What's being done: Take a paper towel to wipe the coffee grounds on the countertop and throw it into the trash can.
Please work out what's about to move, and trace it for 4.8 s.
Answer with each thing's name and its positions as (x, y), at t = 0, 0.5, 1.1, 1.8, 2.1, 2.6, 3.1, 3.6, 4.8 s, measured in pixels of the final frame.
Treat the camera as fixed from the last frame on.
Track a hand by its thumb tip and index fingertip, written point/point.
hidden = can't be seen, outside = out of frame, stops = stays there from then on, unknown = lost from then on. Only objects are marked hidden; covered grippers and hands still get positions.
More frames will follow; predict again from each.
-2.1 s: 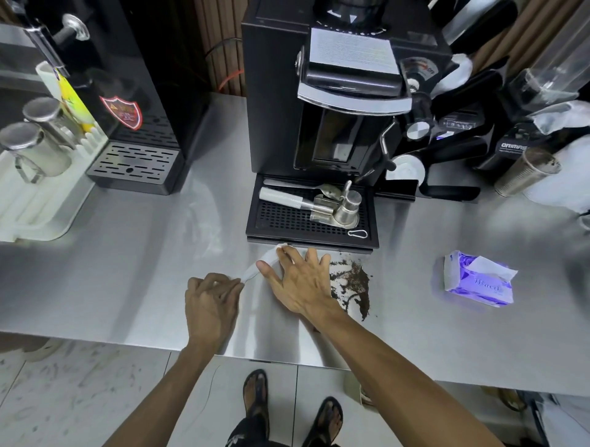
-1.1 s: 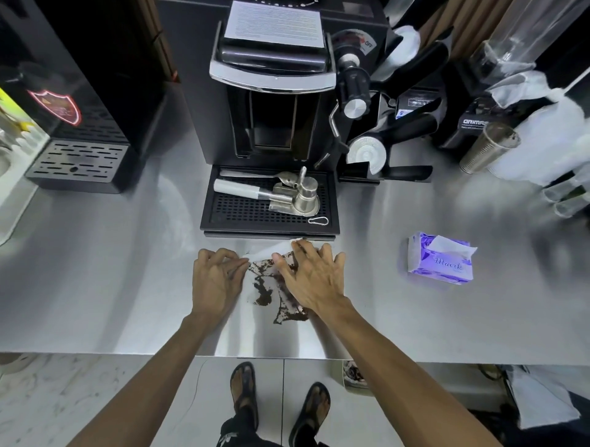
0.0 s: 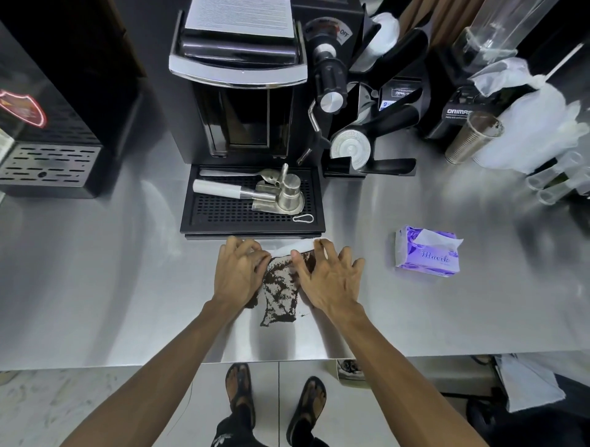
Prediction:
white paper tissue: (289, 247) (308, 248) (316, 242) (309, 246) (308, 247) (315, 244) (311, 251) (304, 248) (260, 260)
left hand: (269, 258)/(265, 256) (284, 259)/(281, 255) (293, 250)/(289, 246) (287, 252)/(289, 248) (287, 257)/(291, 251) (289, 255)/(294, 251) (281, 251)/(290, 245) (274, 253)/(283, 248) (233, 279)/(242, 273)
right hand: (298, 253)/(319, 244) (335, 253)/(339, 244) (344, 235)/(339, 231) (338, 246)/(330, 237) (332, 251)/(324, 239) (346, 250)/(338, 245) (347, 260)/(336, 254) (335, 254)/(328, 249) (294, 269)/(287, 257)

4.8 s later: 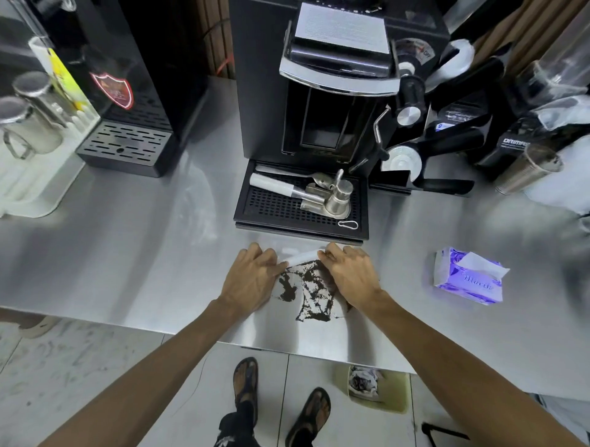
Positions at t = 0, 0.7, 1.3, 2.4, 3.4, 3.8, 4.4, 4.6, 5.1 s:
white paper tissue: (302, 257) (277, 261) (310, 272) (345, 280) (345, 295) (342, 294) stops
left hand: (276, 270)/(284, 266) (260, 290)/(264, 282) (304, 315)/(301, 302) (325, 289)/(320, 285) (342, 297)/(332, 291) (342, 293)/(341, 282) (329, 296)/(343, 284) (325, 291)/(343, 283) (337, 297)/(344, 272)
right hand: (332, 272)/(327, 259) (314, 259)/(296, 251) (345, 258)/(320, 254) (370, 281)/(358, 275) (350, 305)/(351, 306) (345, 300)/(345, 296) (350, 298)/(344, 301) (352, 305)/(346, 306) (342, 301)/(343, 296)

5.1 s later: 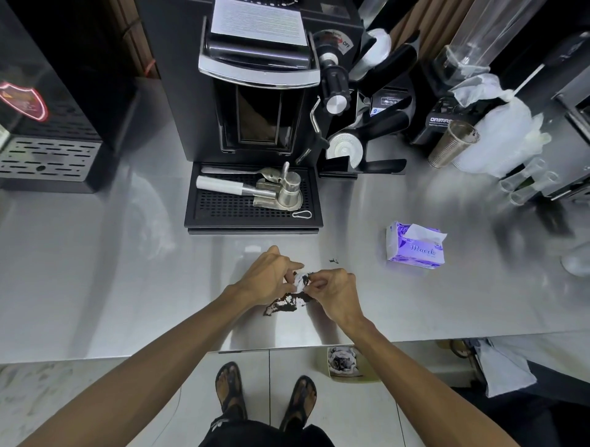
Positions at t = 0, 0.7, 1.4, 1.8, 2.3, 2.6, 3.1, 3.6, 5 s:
white paper tissue: (301, 280) (305, 280) (406, 331) (463, 379) (411, 370) (368, 363) (370, 369) hidden hidden
white paper tissue: (425, 234) (425, 234) (425, 234) (425, 234) (425, 234) (425, 234) (425, 234) (425, 234) (451, 223)
left hand: (300, 285)/(304, 261) (304, 283)/(303, 281) (408, 334)/(412, 324) (468, 385)/(470, 379) (410, 372)/(411, 365) (365, 366)/(366, 362) (364, 372)/(365, 362) (451, 379)/(452, 371) (412, 269)/(407, 228)
right hand: (305, 289)/(306, 284) (310, 288)/(309, 283) (414, 340)/(415, 329) (467, 388)/(466, 375) (417, 378)/(415, 371) (374, 368)/(372, 366) (378, 371)/(382, 365) (451, 375)/(452, 369) (470, 209)/(488, 191)

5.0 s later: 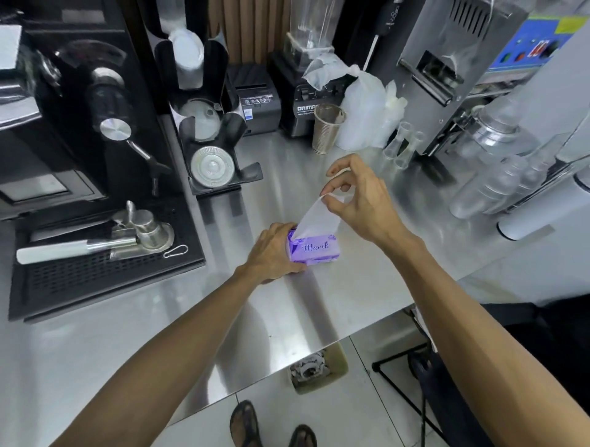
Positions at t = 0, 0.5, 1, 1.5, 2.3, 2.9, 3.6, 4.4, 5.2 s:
white paper tissue: (321, 216) (251, 229) (176, 330) (167, 333) (110, 400) (173, 354) (211, 337) (226, 333) (228, 319)
left hand: (310, 270)/(297, 228) (232, 249)/(236, 255) (129, 354)/(135, 340) (128, 352)/(127, 338) (67, 402)/(78, 395) (152, 332)/(165, 331) (186, 321)/(195, 318) (212, 329)/(206, 313) (212, 326)/(218, 305)
right hand: (326, 199)/(334, 176) (297, 213)/(294, 200) (214, 317)/(224, 320) (192, 321)/(196, 321) (133, 432)/(125, 418) (162, 396)/(180, 377) (220, 377)/(217, 359) (244, 349)/(242, 347) (248, 321)/(253, 299)

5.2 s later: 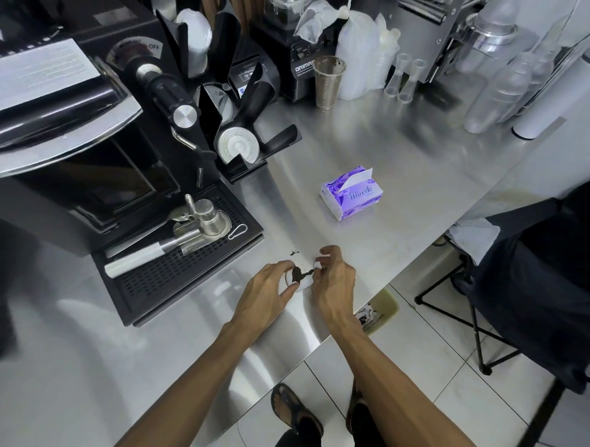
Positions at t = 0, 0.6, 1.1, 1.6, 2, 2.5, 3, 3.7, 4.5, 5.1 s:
white paper tissue: (303, 277) (299, 275) (294, 279) (294, 277) (294, 276) (296, 274) (315, 270) (451, 290) (385, 311) (380, 314)
left hand: (295, 284)/(293, 266) (295, 286)/(297, 266) (288, 288)/(298, 267) (290, 285)/(294, 259) (290, 283)/(294, 255) (290, 275)/(294, 254) (311, 270)/(315, 249) (444, 294)/(446, 270) (384, 314)/(383, 309) (378, 319)/(376, 309)
right hand: (325, 272)/(323, 251) (314, 264)/(308, 258) (305, 275)/(302, 256) (298, 287)/(298, 258) (298, 286)/(298, 256) (300, 279)/(299, 257) (319, 273)/(320, 251) (449, 297)/(449, 276) (386, 315)/(383, 304) (387, 309)/(385, 306)

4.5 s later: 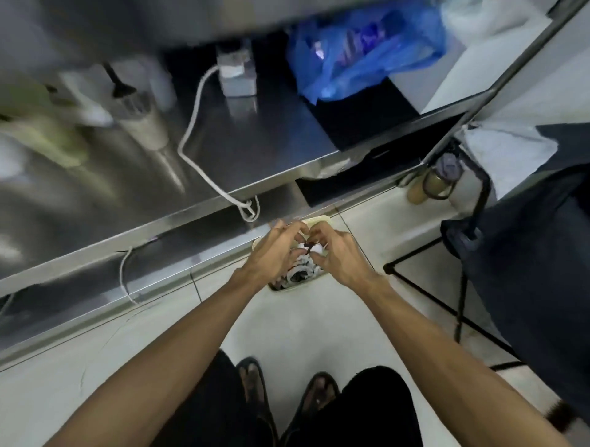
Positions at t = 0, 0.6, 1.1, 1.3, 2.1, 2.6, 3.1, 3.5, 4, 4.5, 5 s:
left hand: (306, 253)/(308, 245) (295, 260)/(299, 245) (352, 112)/(362, 95) outside outside outside unknown
right hand: (310, 256)/(309, 235) (316, 246)/(314, 242) (372, 80)/(362, 92) unknown

